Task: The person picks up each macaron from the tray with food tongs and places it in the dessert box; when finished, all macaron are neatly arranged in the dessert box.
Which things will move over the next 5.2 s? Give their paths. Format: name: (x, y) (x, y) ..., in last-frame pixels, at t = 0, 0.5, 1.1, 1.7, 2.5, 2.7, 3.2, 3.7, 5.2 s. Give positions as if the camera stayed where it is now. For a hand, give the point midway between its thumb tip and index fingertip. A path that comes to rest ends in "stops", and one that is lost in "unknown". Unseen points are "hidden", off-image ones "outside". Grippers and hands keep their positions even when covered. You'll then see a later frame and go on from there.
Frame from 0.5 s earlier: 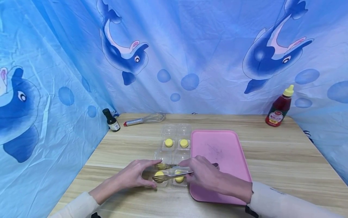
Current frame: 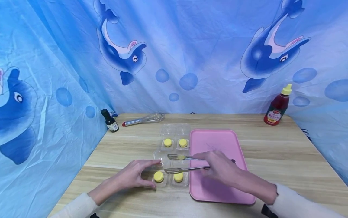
metal food tongs: (199, 163) (229, 151) (274, 151) (277, 156) (278, 157) stops
left hand: (155, 175) (155, 176) (155, 176) (155, 176) (156, 176) (155, 174) (159, 140) (169, 125) (177, 123)
right hand: (195, 166) (226, 154) (273, 152) (278, 157) (279, 154) (272, 147) (226, 129) (193, 128) (188, 121)

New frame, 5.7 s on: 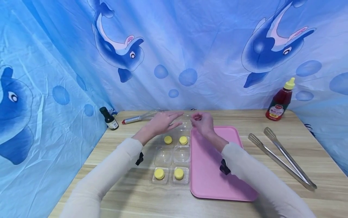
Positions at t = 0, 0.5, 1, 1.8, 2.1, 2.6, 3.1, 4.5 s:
clear plastic dessert box lid: (185, 122) (184, 124) (184, 130) (183, 137) stops
left hand: (179, 119) (177, 122) (177, 131) (178, 137) (177, 138) (177, 138) (178, 138) (171, 125)
right hand: (188, 119) (188, 127) (186, 133) (184, 137) (184, 139) (184, 139) (184, 138) (182, 132)

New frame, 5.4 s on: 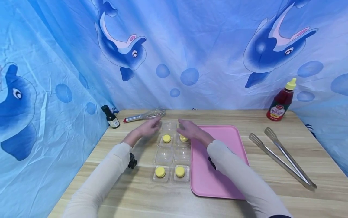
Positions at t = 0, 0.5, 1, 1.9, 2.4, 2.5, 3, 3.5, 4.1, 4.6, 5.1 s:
clear plastic dessert box lid: (169, 127) (169, 126) (169, 123) (170, 123) (168, 124) (168, 126) (167, 130) (166, 133) (167, 137) stops
left hand: (156, 122) (158, 124) (160, 120) (163, 122) (160, 123) (160, 124) (160, 129) (158, 132) (160, 136) stops
right hand: (174, 124) (172, 124) (171, 120) (173, 122) (171, 129) (171, 130) (169, 133) (165, 133) (166, 136) stops

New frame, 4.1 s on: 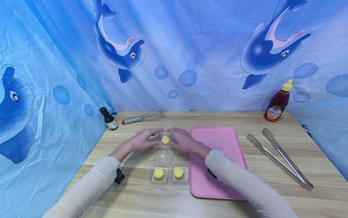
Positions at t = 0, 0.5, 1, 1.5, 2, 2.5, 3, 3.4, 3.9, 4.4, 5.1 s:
left hand: (158, 137) (158, 137) (158, 137) (159, 136) (159, 137) (159, 137) (160, 136) (160, 133) (168, 141) (171, 152) (172, 153)
right hand: (164, 137) (164, 139) (164, 139) (165, 137) (165, 139) (167, 139) (177, 135) (189, 134) (189, 148) (186, 152) (186, 153)

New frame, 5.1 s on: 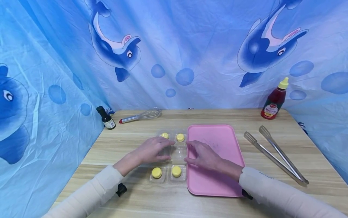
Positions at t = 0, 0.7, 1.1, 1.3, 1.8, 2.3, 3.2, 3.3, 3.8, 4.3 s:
clear plastic dessert box lid: (179, 153) (179, 152) (179, 149) (179, 148) (180, 146) (181, 147) (178, 152) (177, 155) (177, 168) (176, 171)
left hand: (169, 152) (170, 151) (169, 148) (171, 148) (172, 146) (174, 147) (172, 153) (172, 155) (171, 169) (171, 172)
right hand: (183, 152) (183, 152) (183, 149) (184, 149) (184, 145) (185, 146) (181, 155) (179, 157) (180, 169) (180, 172)

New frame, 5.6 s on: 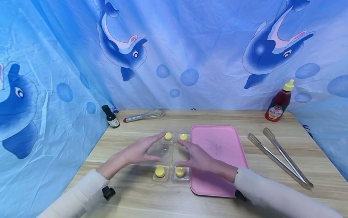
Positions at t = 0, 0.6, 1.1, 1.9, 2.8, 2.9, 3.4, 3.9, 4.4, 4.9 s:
clear plastic dessert box lid: (164, 154) (164, 154) (164, 154) (164, 151) (167, 145) (167, 145) (167, 147) (166, 152) (161, 156) (160, 165)
left hand: (160, 148) (151, 151) (153, 153) (151, 149) (156, 145) (157, 145) (158, 143) (158, 150) (156, 156) (155, 165)
right hand: (173, 153) (168, 153) (166, 153) (164, 151) (170, 140) (170, 140) (170, 146) (168, 153) (161, 157) (162, 165)

